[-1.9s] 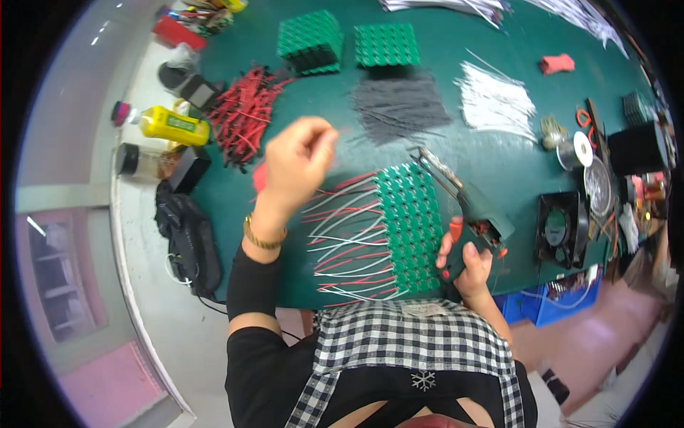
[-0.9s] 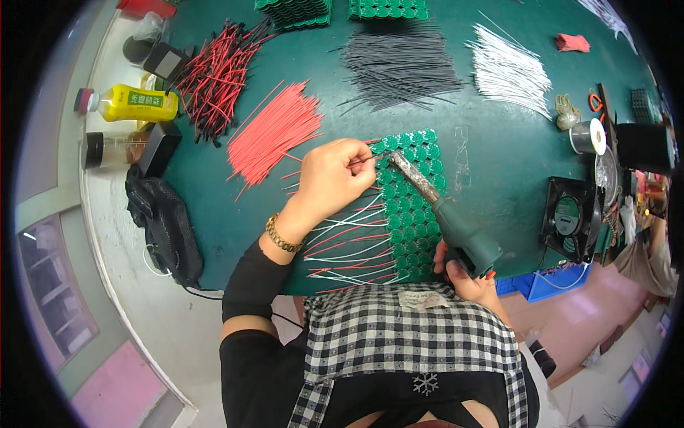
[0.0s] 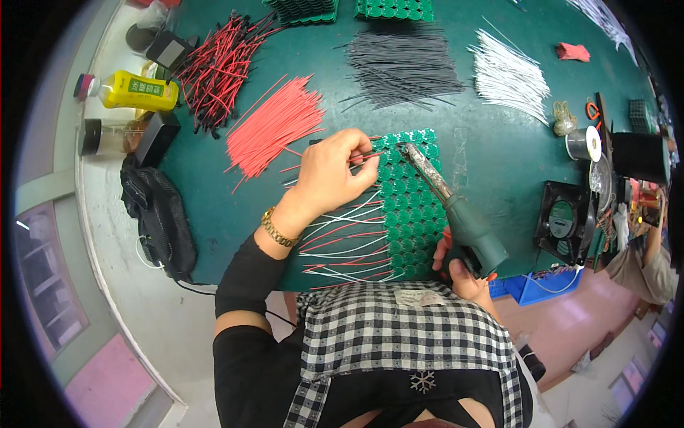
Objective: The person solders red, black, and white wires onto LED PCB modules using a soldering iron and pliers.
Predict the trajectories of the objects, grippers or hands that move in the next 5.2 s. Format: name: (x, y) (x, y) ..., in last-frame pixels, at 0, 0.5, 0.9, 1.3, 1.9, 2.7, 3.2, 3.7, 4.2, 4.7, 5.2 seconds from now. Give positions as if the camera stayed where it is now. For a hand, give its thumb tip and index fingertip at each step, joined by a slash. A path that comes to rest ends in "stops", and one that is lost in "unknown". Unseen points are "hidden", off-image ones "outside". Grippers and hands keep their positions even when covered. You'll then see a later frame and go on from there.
green soldering gun: (460, 212) (456, 218) (451, 216) (470, 218) (478, 215) (472, 221) (455, 220) (447, 226) (476, 233) (458, 231) (451, 229)
red-black wire with connector: (363, 157) (367, 163) (369, 161) (369, 159) (372, 158) (343, 175) stops
red-black wire with connector: hidden hidden hidden hidden hidden hidden hidden (194, 45) (366, 169) (371, 172) (369, 175)
left hand: (370, 159)/(363, 156) (371, 163)/(366, 159) (371, 162)/(366, 160) (372, 162)/(366, 159) (377, 162)/(372, 158) (231, 80)/(234, 75) (220, 81)/(224, 80) (180, 41)/(185, 38) (374, 167)/(370, 167) stops
right hand: (449, 265)/(445, 225) (442, 266)/(439, 248) (444, 268)/(440, 236) (447, 271)/(447, 235) (466, 264)/(458, 223) (456, 268)/(455, 232) (447, 270)/(443, 230) (437, 265)/(436, 258) (445, 273)/(448, 251) (445, 278)/(443, 258) (443, 275)/(441, 263)

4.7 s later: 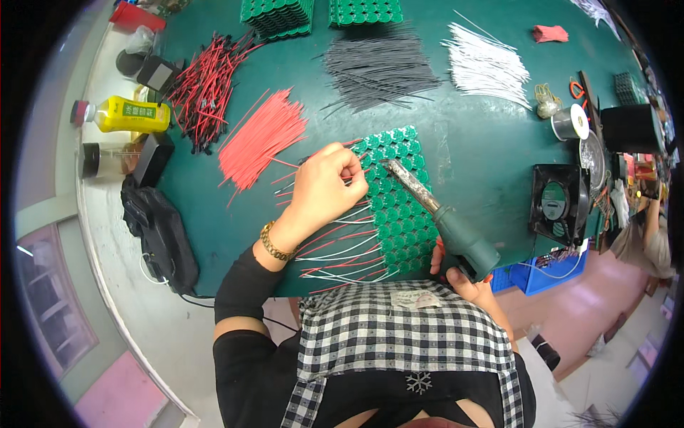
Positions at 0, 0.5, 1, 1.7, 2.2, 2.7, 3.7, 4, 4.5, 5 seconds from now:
green soldering gun: (449, 224) (442, 223) (450, 223) (455, 223) (452, 223) (471, 224) (470, 207) (469, 210) (461, 216) (450, 240)
red-black wire with connector: (358, 174) (357, 177) (360, 173) (364, 172) (365, 175) (364, 175) (343, 184) (343, 184) hidden hidden
red-black wire with connector: hidden hidden hidden hidden hidden hidden hidden (196, 48) (366, 176) (362, 187)
left hand: (356, 175)/(352, 175) (358, 173)/(354, 173) (360, 174)/(355, 172) (368, 173)/(359, 172) (369, 173)/(360, 173) (368, 173)/(361, 172) (232, 68)/(232, 51) (177, 43)/(193, 32) (357, 188)/(365, 181) (367, 188)/(365, 184)
right hand: (441, 272)/(437, 252) (438, 269)/(435, 257) (440, 271)/(437, 260) (445, 272)/(440, 252) (443, 273)/(440, 252) (455, 276)/(450, 234) (461, 261)/(456, 220) (460, 261)/(456, 224) (455, 268)/(446, 224) (439, 284)/(435, 271)

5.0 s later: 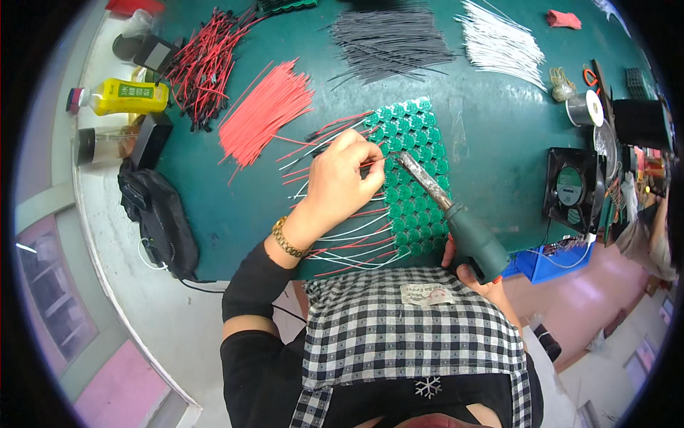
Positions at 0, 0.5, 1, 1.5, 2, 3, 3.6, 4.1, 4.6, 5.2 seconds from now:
green soldering gun: (463, 221) (462, 221) (465, 222) (479, 220) (479, 219) (464, 222) (484, 215) (485, 205) (481, 213) (458, 222)
red-black wire with connector: (372, 163) (373, 164) (376, 162) (382, 158) (385, 152) (379, 159) (378, 158) (389, 156) (353, 176) (353, 176)
red-black wire with connector: hidden hidden hidden hidden hidden hidden hidden hidden (215, 82) (371, 169)
left hand: (377, 164)/(376, 160) (380, 163)/(378, 160) (380, 163)/(377, 159) (381, 162)/(378, 159) (378, 161)/(372, 149) (378, 164)/(375, 160) (379, 162)/(376, 159) (382, 166)/(379, 161) (216, 88)/(215, 84) (374, 169)/(372, 169)
right hand: (451, 268)/(447, 254) (453, 269)/(449, 260) (453, 269)/(449, 259) (469, 275)/(457, 230) (469, 273)/(455, 228) (452, 272)/(447, 245) (469, 270)/(463, 225) (477, 260)/(469, 212) (470, 262)/(466, 221) (448, 267)/(443, 237)

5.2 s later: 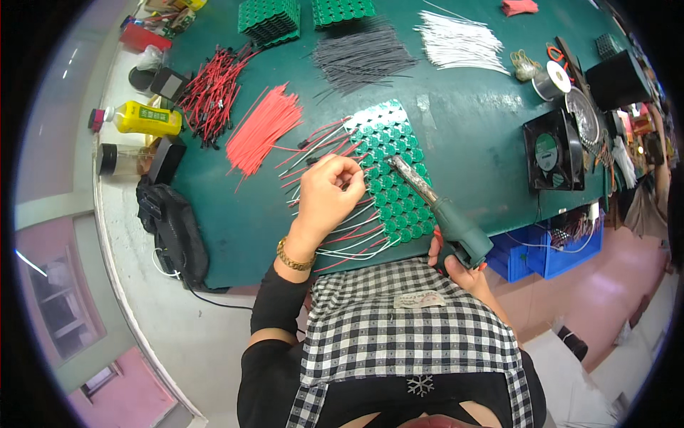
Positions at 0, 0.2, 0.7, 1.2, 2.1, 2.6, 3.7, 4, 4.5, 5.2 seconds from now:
green soldering gun: (448, 216) (445, 219) (438, 221) (455, 225) (446, 224) (468, 228) (465, 222) (462, 221) (451, 219) (470, 224)
red-black wire with connector: (358, 174) (362, 175) (363, 174) (363, 174) (366, 174) (367, 176) (348, 199) (348, 199) hidden hidden
red-black wire with connector: hidden hidden hidden hidden hidden hidden hidden (225, 72) (195, 50) (378, 193)
left hand: (359, 173)/(357, 173) (359, 174)/(357, 174) (360, 177)/(356, 177) (361, 175)/(357, 175) (365, 180)/(361, 179) (367, 180)/(362, 179) (214, 95)/(208, 101) (227, 75)/(226, 75) (177, 44)/(181, 43) (375, 194)/(372, 193)
right hand: (442, 261)/(435, 233) (440, 266)/(434, 231) (431, 263)/(430, 251) (442, 270)/(439, 249) (441, 274)/(435, 240) (454, 278)/(447, 235) (459, 270)/(447, 228) (456, 267)/(445, 228) (443, 261)/(438, 228) (449, 264)/(449, 236)

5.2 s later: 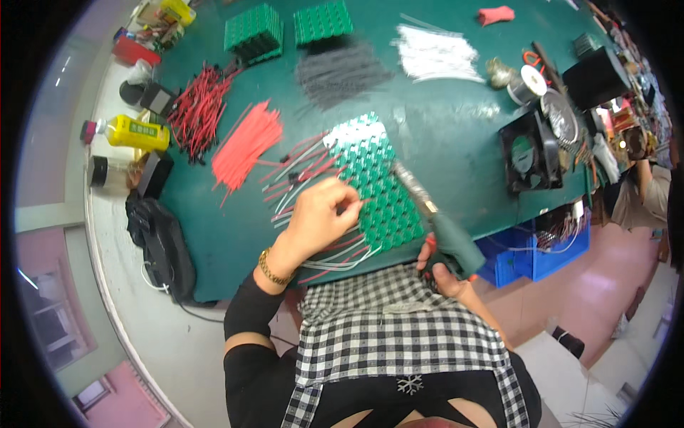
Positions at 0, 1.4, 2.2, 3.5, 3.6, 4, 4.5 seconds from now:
green soldering gun: (447, 228) (435, 247) (437, 248) (449, 241) (450, 239) (442, 233) (445, 242)
red-black wire with connector: (357, 203) (348, 205) (346, 204) (348, 200) (348, 202) (331, 219) (331, 219)
left hand: (354, 204)/(351, 203) (345, 205)/(340, 203) (350, 205)/(346, 201) (349, 202)/(343, 201) (349, 202)/(343, 200) (231, 97)/(225, 98) (211, 97)/(215, 99)
right hand: (429, 267)/(427, 241) (420, 281)/(419, 268) (422, 281)/(420, 270) (433, 274)/(431, 251) (434, 273)/(432, 249) (429, 268)/(428, 242) (431, 273)/(427, 249)

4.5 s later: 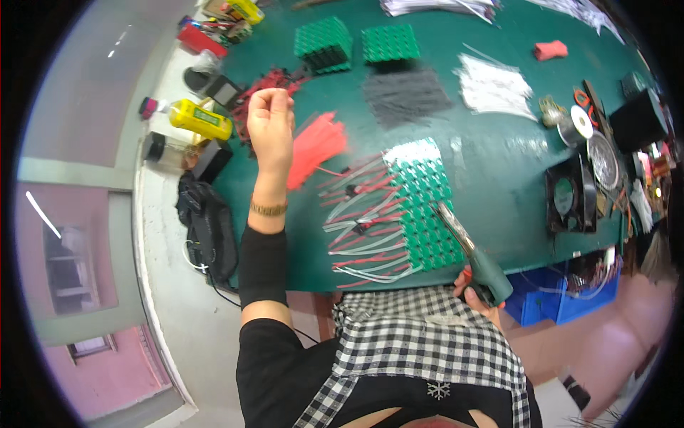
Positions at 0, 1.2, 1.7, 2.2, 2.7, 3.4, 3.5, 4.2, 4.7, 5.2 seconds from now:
green soldering gun: (482, 264) (471, 276) (474, 281) (488, 277) (486, 271) (477, 278) (476, 277) (491, 270) (494, 261) (491, 258)
red-black wire with connector: (286, 101) (395, 227) (396, 227) (396, 227) (402, 224) (398, 226) (398, 227) (395, 233) (396, 233) (382, 232)
left hand: (279, 95)/(282, 97) (399, 224)/(397, 224) (399, 225)/(398, 224) (398, 225)/(397, 224) (400, 224)/(401, 221) (402, 225)/(401, 224) (403, 226)/(401, 224) (402, 228)/(401, 225) (401, 228)/(400, 227) (275, 123)/(271, 122)
right hand: (464, 292)/(464, 268) (454, 309)/(454, 293) (453, 312)/(455, 291) (457, 301)/(461, 294) (466, 301)/(468, 276) (458, 309)/(458, 290) (456, 312)/(459, 291) (469, 304)/(466, 279) (476, 298)/(474, 267) (475, 291)/(473, 259)

